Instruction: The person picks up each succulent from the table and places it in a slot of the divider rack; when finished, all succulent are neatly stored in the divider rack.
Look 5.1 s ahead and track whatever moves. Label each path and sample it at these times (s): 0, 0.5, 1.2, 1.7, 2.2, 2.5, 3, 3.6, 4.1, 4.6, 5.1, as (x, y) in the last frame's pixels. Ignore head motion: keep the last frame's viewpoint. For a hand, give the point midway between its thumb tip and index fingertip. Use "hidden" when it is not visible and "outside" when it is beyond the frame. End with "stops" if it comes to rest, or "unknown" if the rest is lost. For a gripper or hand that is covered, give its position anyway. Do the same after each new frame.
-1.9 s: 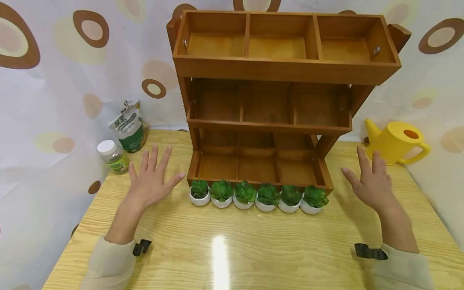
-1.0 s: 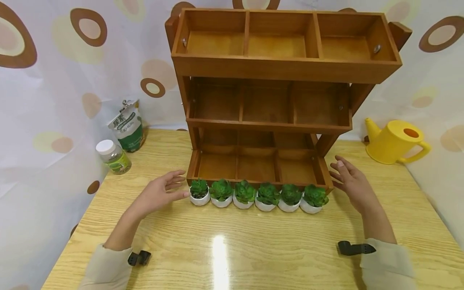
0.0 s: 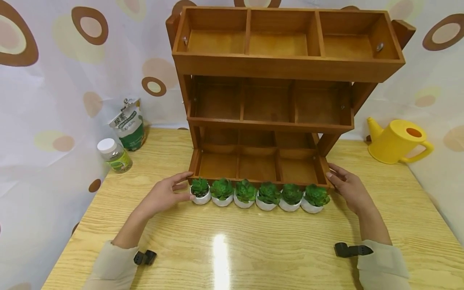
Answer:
small spiky succulent in white pot: (201, 192) (201, 192) (200, 193) (199, 194) (196, 190) (192, 182) (198, 171) (203, 161) (208, 159) (209, 159) (211, 157)
left hand: (201, 182) (201, 187) (204, 188) (207, 191) (203, 188) (199, 180) (205, 170) (209, 160) (213, 158) (215, 159) (217, 156)

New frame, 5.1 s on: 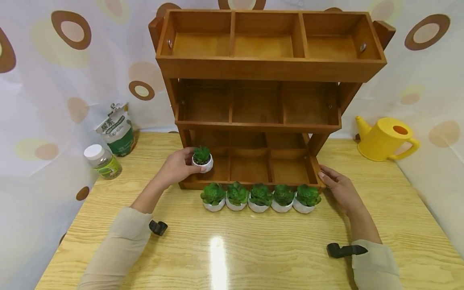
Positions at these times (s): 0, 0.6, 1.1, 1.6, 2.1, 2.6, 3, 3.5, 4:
small spiky succulent in white pot: (202, 160) (209, 161) (212, 164) stops
left hand: (208, 159) (215, 159) (218, 162) (219, 162) (217, 164) (213, 160) (208, 163) (201, 181) (205, 191)

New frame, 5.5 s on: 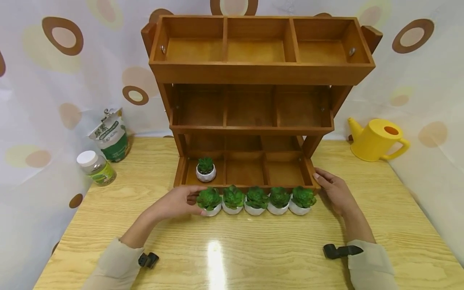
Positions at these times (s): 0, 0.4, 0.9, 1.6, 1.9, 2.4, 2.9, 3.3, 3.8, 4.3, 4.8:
green rosette succulent in white pot: (210, 201) (210, 203) (209, 203) (215, 187) (220, 182) (228, 172) (236, 166) (243, 165) (249, 167) stops
left hand: (215, 197) (219, 201) (218, 200) (220, 183) (226, 180) (234, 171) (242, 165) (247, 163) (254, 165) stops

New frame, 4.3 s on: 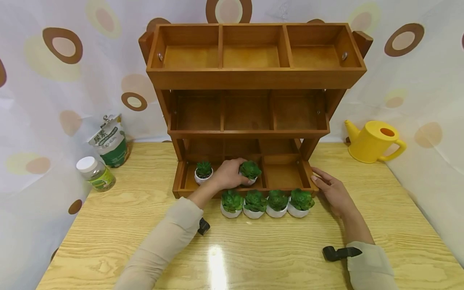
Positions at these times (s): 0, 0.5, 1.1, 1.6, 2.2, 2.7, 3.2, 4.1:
left hand: (255, 170) (253, 169) (241, 175) (229, 191) (227, 200) (229, 201) (231, 200) (235, 206)

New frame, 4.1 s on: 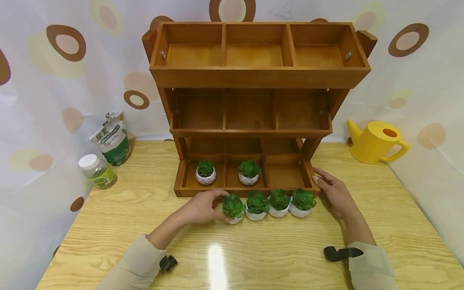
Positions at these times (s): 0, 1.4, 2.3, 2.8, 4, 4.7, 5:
bright green succulent in white pot: (233, 209) (235, 195) (248, 185) (250, 181) (273, 176) (285, 176) (288, 174)
left hand: (236, 205) (241, 193) (253, 183) (255, 178) (277, 174) (288, 173) (290, 170)

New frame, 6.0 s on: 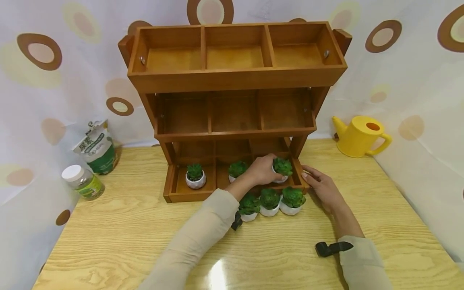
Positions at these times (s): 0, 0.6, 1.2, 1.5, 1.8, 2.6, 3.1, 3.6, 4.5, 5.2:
left hand: (284, 165) (284, 165) (283, 165) (283, 165) (283, 162) (263, 169) (245, 187) (238, 198) (245, 201) (250, 202)

